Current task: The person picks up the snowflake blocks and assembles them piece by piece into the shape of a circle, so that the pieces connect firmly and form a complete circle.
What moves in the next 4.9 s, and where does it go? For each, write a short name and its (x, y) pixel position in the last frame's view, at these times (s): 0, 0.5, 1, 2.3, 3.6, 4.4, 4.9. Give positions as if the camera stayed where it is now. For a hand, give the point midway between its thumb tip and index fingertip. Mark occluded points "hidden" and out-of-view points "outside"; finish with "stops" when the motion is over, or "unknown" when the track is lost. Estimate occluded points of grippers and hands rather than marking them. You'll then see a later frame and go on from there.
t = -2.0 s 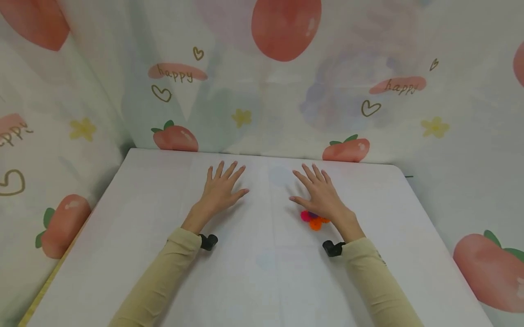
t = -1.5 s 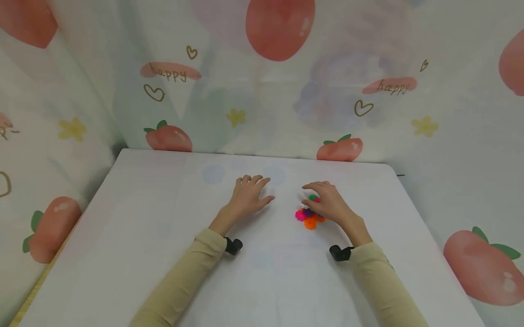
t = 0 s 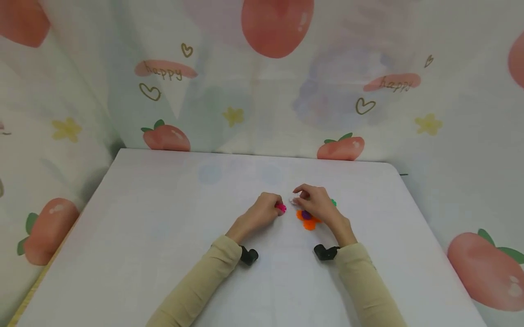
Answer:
pink snowflake block: (282, 208) (263, 195) (256, 191) (254, 205) stops
white snowflake block: (293, 201) (273, 193) (266, 190) (262, 200) (256, 197) stops
pink snowflake block: (318, 202) (318, 202) (318, 202) (318, 202) (318, 201) (307, 193) (284, 193)
left hand: (291, 210) (272, 195) (264, 192) (267, 199) stops
right hand: (303, 196) (284, 189) (276, 188) (273, 194) (326, 198) (317, 193) (293, 191)

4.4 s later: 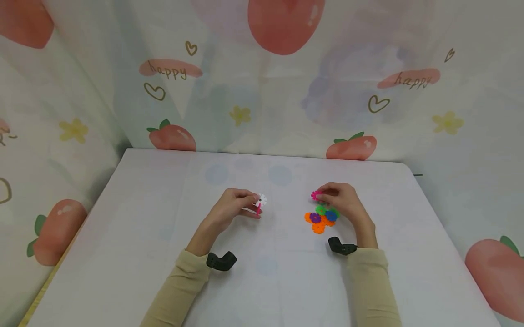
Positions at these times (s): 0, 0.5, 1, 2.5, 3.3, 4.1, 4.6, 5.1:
pink snowflake block: (259, 210) (260, 210) (261, 209) (261, 221) (263, 220) (262, 220) stops
white snowflake block: (261, 200) (263, 200) (264, 200) (261, 214) stops
pink snowflake block: (316, 195) (292, 195) (276, 197) (266, 205) stops
green snowflake block: (322, 201) (322, 201) (322, 201) (322, 201) hidden (322, 200) (315, 199) (295, 198)
right hand: (326, 195) (301, 194) (287, 196) (278, 202) (310, 197) (333, 198) (324, 198) (303, 196)

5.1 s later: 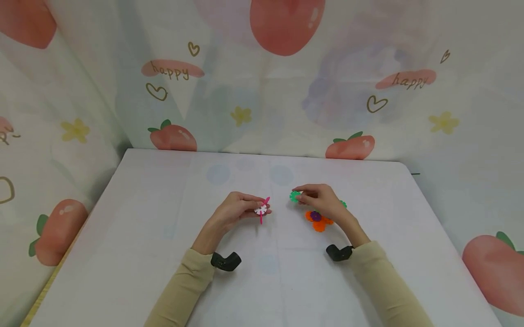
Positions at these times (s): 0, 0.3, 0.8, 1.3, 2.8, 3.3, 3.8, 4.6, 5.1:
pink snowflake block: (260, 218) (261, 219) (260, 219) (260, 224) (261, 229) stops
white snowflake block: (260, 210) (261, 210) (260, 211) (261, 215) (256, 219) stops
pink snowflake block: (266, 202) (266, 202) (267, 204) (266, 209) (259, 210) stops
green snowflake block: (296, 196) (285, 197) (275, 199) (274, 204) (264, 202) stops
dark green snowflake block: (343, 204) (343, 204) (343, 204) (343, 204) (343, 204) (343, 204) (343, 204) (339, 200) (321, 194)
right hand: (304, 195) (294, 195) (285, 196) (282, 201) (305, 189) (344, 191) (352, 201) (348, 200) (330, 194)

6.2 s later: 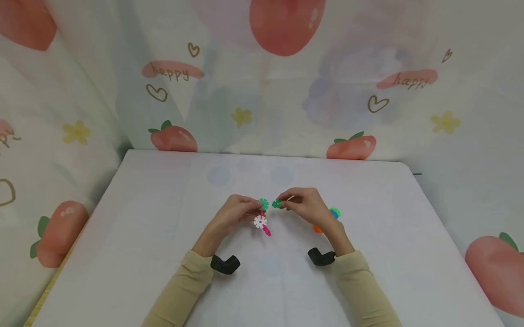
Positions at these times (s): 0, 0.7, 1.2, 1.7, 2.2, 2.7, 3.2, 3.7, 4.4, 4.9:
green snowflake block: (263, 204) (262, 206) (262, 206) (262, 203) (265, 205) (267, 204) (265, 202) (269, 205) (268, 209) (270, 212)

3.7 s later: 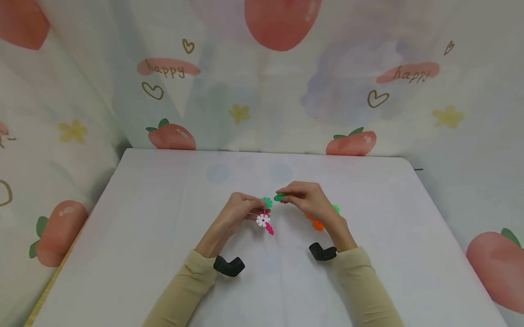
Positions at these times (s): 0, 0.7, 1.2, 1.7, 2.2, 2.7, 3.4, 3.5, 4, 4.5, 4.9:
pink snowflake block: (269, 228) (266, 234) (268, 237) (263, 230) (250, 255) (250, 255) (250, 255) (249, 256) (252, 224) (257, 205) (259, 204)
white snowflake block: (263, 220) (260, 224) (262, 228) (258, 223) (241, 252) (241, 252) (243, 241) (244, 239) (245, 231) (254, 215) (256, 214)
pink snowflake block: (264, 212) (265, 216) (265, 219) (261, 215) (233, 251) (233, 251) (233, 251) (230, 254) (239, 239) (253, 223) (256, 222)
dark green snowflake block: (279, 197) (275, 204) (274, 207) (270, 209) (271, 207) (270, 207) (270, 206) (270, 206) (270, 205) (274, 199) (275, 198)
left hand: (275, 204) (275, 208) (276, 211) (273, 210) (276, 210) (272, 208) (258, 248) (258, 251) (260, 224) (267, 208) (269, 207)
right hand: (289, 197) (287, 202) (285, 205) (281, 206) (282, 204) (280, 207) (279, 206) (280, 206) (280, 206) (283, 200) (284, 202)

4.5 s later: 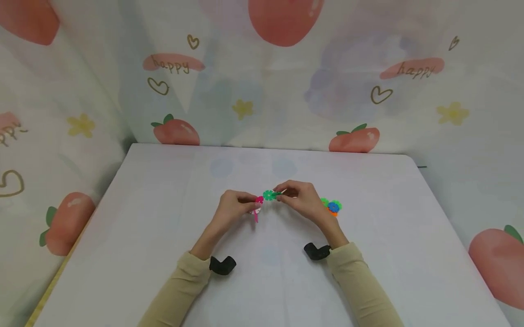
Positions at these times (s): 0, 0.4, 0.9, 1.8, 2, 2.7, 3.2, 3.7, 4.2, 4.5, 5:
pink snowflake block: (260, 200) (261, 199) (261, 198) (265, 214) (264, 222) (265, 229) (262, 226) stops
white snowflake block: (256, 210) (258, 209) (258, 208) (263, 222) (264, 231) (266, 237) (263, 234) stops
pink snowflake block: (255, 218) (258, 217) (257, 217) (270, 231) (271, 238) (275, 243) (273, 240) stops
green snowflake block: (269, 195) (269, 195) (268, 195) (269, 206) (267, 213) (263, 219) stops
dark green snowflake block: (277, 194) (277, 194) (276, 195) (276, 201) (271, 209) stops
purple snowflake block: hidden hidden hidden hidden hidden hidden (318, 209) (316, 207) (293, 199) (278, 197) (273, 200)
left hand: (269, 203) (271, 202) (273, 202) (280, 197) (283, 204) (280, 210) (276, 207) stops
right hand: (285, 195) (286, 197) (285, 197) (286, 200) (284, 205) (293, 202) (323, 204) (325, 208) (301, 198) (288, 196) (281, 197)

